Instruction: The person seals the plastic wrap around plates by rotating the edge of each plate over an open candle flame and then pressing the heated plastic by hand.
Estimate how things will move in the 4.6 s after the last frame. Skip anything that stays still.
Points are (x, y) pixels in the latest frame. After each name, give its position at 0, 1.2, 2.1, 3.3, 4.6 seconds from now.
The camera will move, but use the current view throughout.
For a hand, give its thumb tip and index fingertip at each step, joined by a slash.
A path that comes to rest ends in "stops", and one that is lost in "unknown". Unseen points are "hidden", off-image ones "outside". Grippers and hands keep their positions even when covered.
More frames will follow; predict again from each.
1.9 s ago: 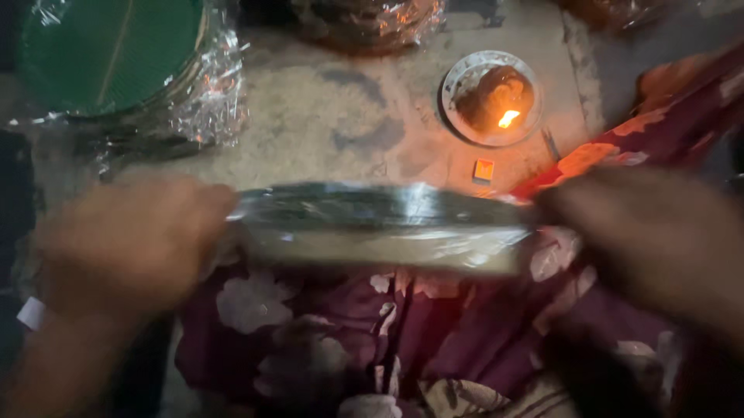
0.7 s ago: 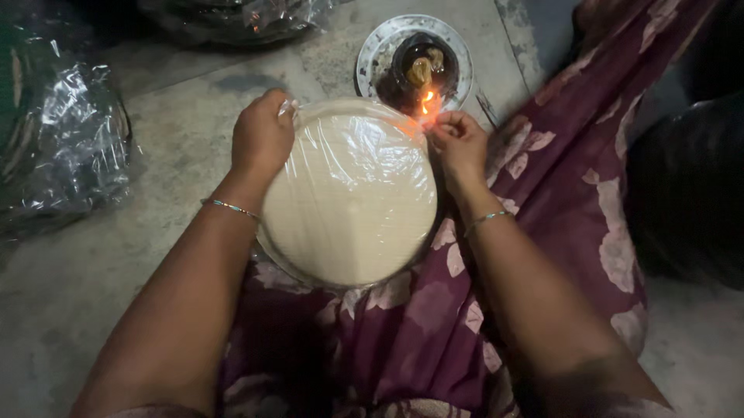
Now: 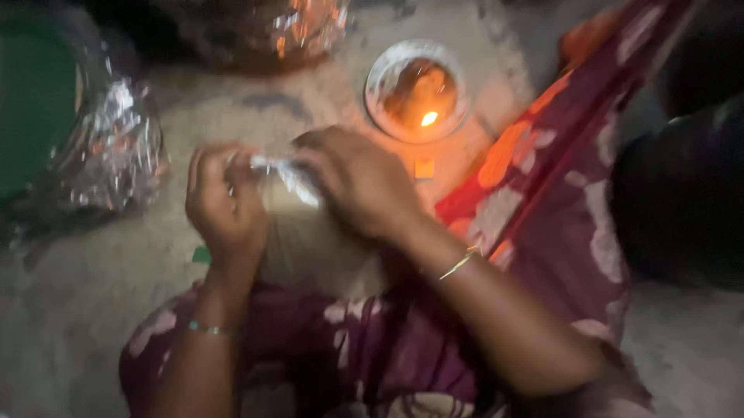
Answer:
plastic-wrapped pack of green paper plates: (325, 230) (343, 203) (312, 209) (275, 225) (358, 190)
left hand: (240, 156)/(246, 155) (289, 210)/(266, 184) (251, 220)/(219, 166) (100, 281)/(96, 246) (281, 140)/(277, 139)
right hand: (305, 160)/(304, 144) (428, 138)/(429, 142) (387, 181)/(400, 163) (484, 173)/(468, 163) (432, 130)/(449, 127)

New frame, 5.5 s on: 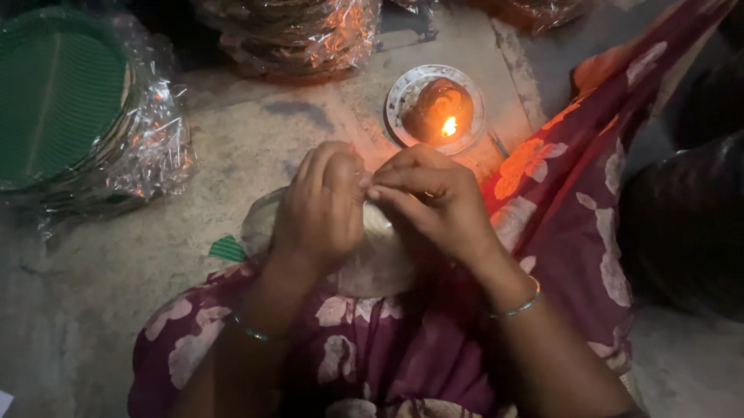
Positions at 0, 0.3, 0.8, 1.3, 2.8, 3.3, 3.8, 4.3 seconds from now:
plastic-wrapped pack of green paper plates: (355, 242) (365, 216) (370, 203) (345, 196) hidden hidden hidden hidden
plastic-wrapped pack of green paper plates: (52, 102) (52, 102) (52, 102) (52, 102) (52, 102) (52, 102) (58, 114) (62, 76)
left hand: (360, 180)/(354, 166) (272, 153)/(267, 150) (321, 201)/(299, 190) (280, 175)/(251, 143) (402, 247)/(421, 226) (147, 174)/(73, 119) (135, 131)/(113, 110) outside
right hand: (376, 196)/(369, 181) (421, 149)/(422, 144) (448, 150)/(446, 155) (434, 167)/(422, 158) outside (413, 247)/(396, 233) (409, 260)/(396, 247) (388, 249)/(377, 224)

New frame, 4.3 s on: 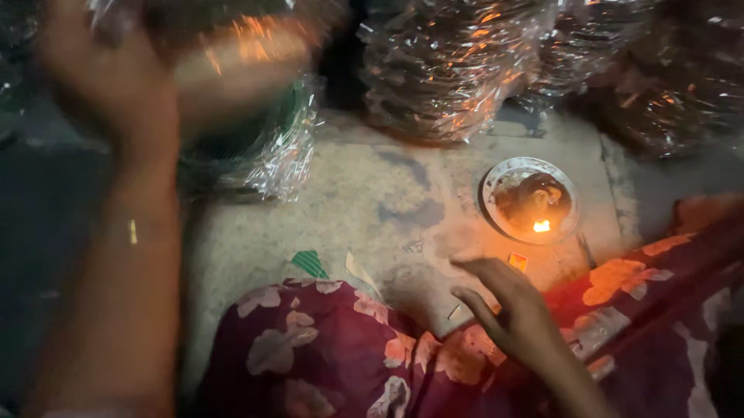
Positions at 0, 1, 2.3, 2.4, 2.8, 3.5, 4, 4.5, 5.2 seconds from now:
plastic-wrapped pack of green paper plates: (227, 58) (396, 210) (399, 207) (396, 211) (408, 205) (421, 175) (417, 250) (411, 248) (391, 261)
left hand: (127, 10)/(126, 3) (317, 95)/(331, 102) (341, 244)/(327, 236) (339, 254)/(338, 250) (333, 237)/(335, 230) (363, 154)/(364, 155) (422, 163)/(418, 159) (417, 156)/(412, 156) (361, 156)/(374, 166)
right hand: (462, 293)/(458, 266) (518, 259)/(511, 243) (439, 273)/(451, 266) (433, 290)/(432, 286) (507, 264)/(494, 252) (527, 232)/(514, 239) (519, 224)/(517, 221) (525, 216)/(541, 210) (410, 200)/(406, 183)

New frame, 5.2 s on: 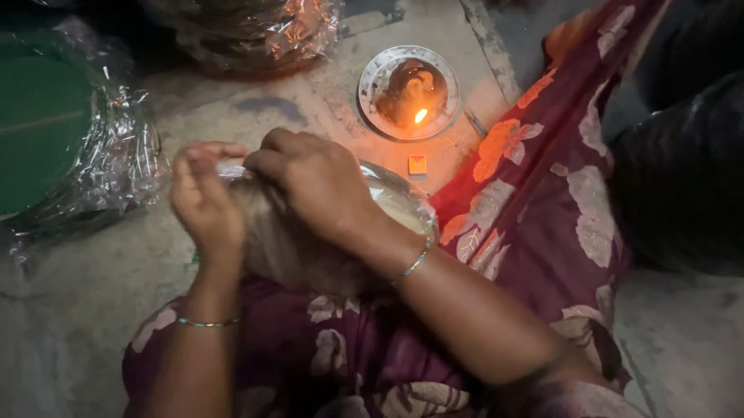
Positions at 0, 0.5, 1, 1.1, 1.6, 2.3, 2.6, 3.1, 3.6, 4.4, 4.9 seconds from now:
plastic-wrapped pack of green paper plates: (325, 232) (346, 208) (334, 201) (336, 200) (309, 206) (287, 135) (318, 143) (338, 143) (324, 148) (307, 192) (328, 240)
left hand: (198, 151)/(226, 154) (299, 226)/(284, 195) (282, 214)/(260, 194) (282, 213)/(259, 194) (247, 210)/(214, 162) (218, 180)/(229, 172) (263, 182)/(258, 175) (290, 183)/(280, 170) (249, 190)/(248, 164) (259, 249)/(236, 220) (185, 258)/(188, 241)
right hand: (270, 178)/(258, 162) (426, 118)/(423, 120) (425, 146)/(420, 149) (425, 143)/(421, 147) (387, 183)/(393, 172) (390, 161)/(396, 147) (419, 152)/(420, 151) (437, 147)/(433, 151) (432, 140)/(417, 135) (394, 217)/(393, 223) (464, 201)/(443, 186)

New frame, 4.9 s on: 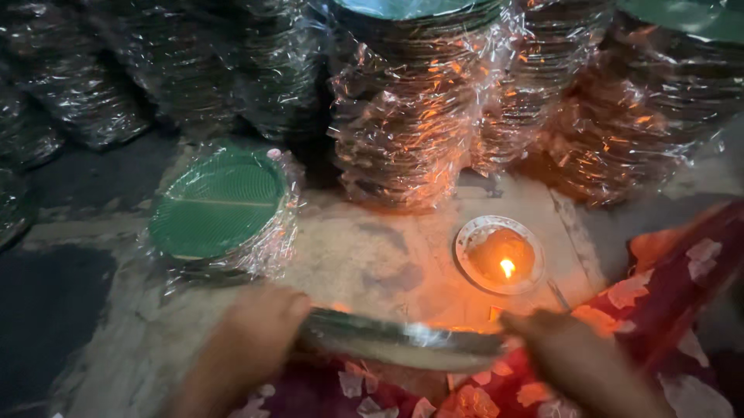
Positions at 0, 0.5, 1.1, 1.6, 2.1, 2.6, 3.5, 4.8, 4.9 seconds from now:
plastic-wrapped pack of green paper plates: (401, 341) (398, 262) (419, 318) (407, 309) (417, 352) (433, 306) (460, 264) hidden hidden
plastic-wrapped pack of green paper plates: (217, 203) (217, 203) (217, 203) (217, 203) (217, 203) (217, 203) (217, 203) (217, 203) (185, 203)
left hand: (288, 320)/(295, 307) (314, 238)/(315, 236) (366, 259)/(361, 257) (344, 240)/(341, 243) (438, 295)/(441, 284) (380, 287)/(373, 281) (417, 300)/(401, 263) (232, 259)/(205, 227) (215, 265)/(190, 238)
right hand: (533, 343)/(513, 321) (490, 281)/(479, 285) (493, 282)/(499, 278) (489, 287)/(498, 274) (459, 304)/(456, 295) (511, 267)/(507, 273) (552, 351)/(561, 319) (425, 336)/(415, 325) (397, 346)/(387, 336)

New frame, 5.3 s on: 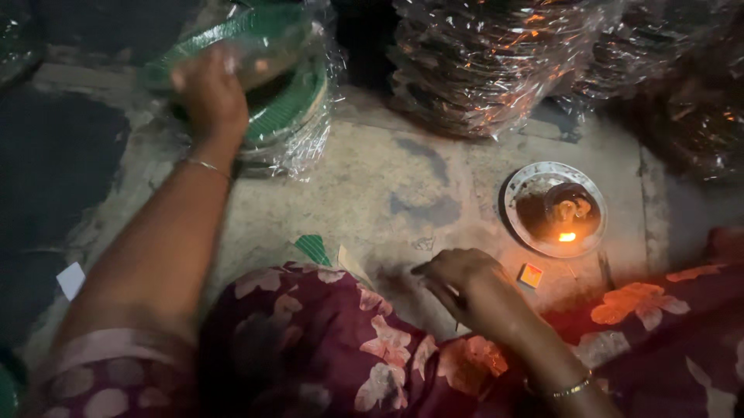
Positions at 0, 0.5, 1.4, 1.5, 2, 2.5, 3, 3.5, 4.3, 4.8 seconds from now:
plastic-wrapped pack of green paper plates: (238, 58) (385, 216) (407, 216) (407, 212) (434, 205) (554, 247) (468, 260) (456, 261) (480, 255) (473, 267)
left hand: (229, 68)/(235, 53) (361, 63)/(364, 60) (354, 218)/(318, 192) (356, 221)/(331, 202) (369, 224)/(373, 222) (415, 124)/(415, 130) (427, 166)/(428, 157) (463, 172)/(455, 171) (467, 166)/(458, 167) (404, 158)/(408, 167)
right hand: (428, 282)/(419, 272) (507, 194)/(500, 186) (446, 260)/(478, 249) (443, 262)/(466, 254) (514, 264)/(504, 265) (561, 226)/(550, 225) (565, 246)/(574, 248) (545, 245)/(559, 250) (528, 227)/(519, 224) (501, 214)/(506, 199)

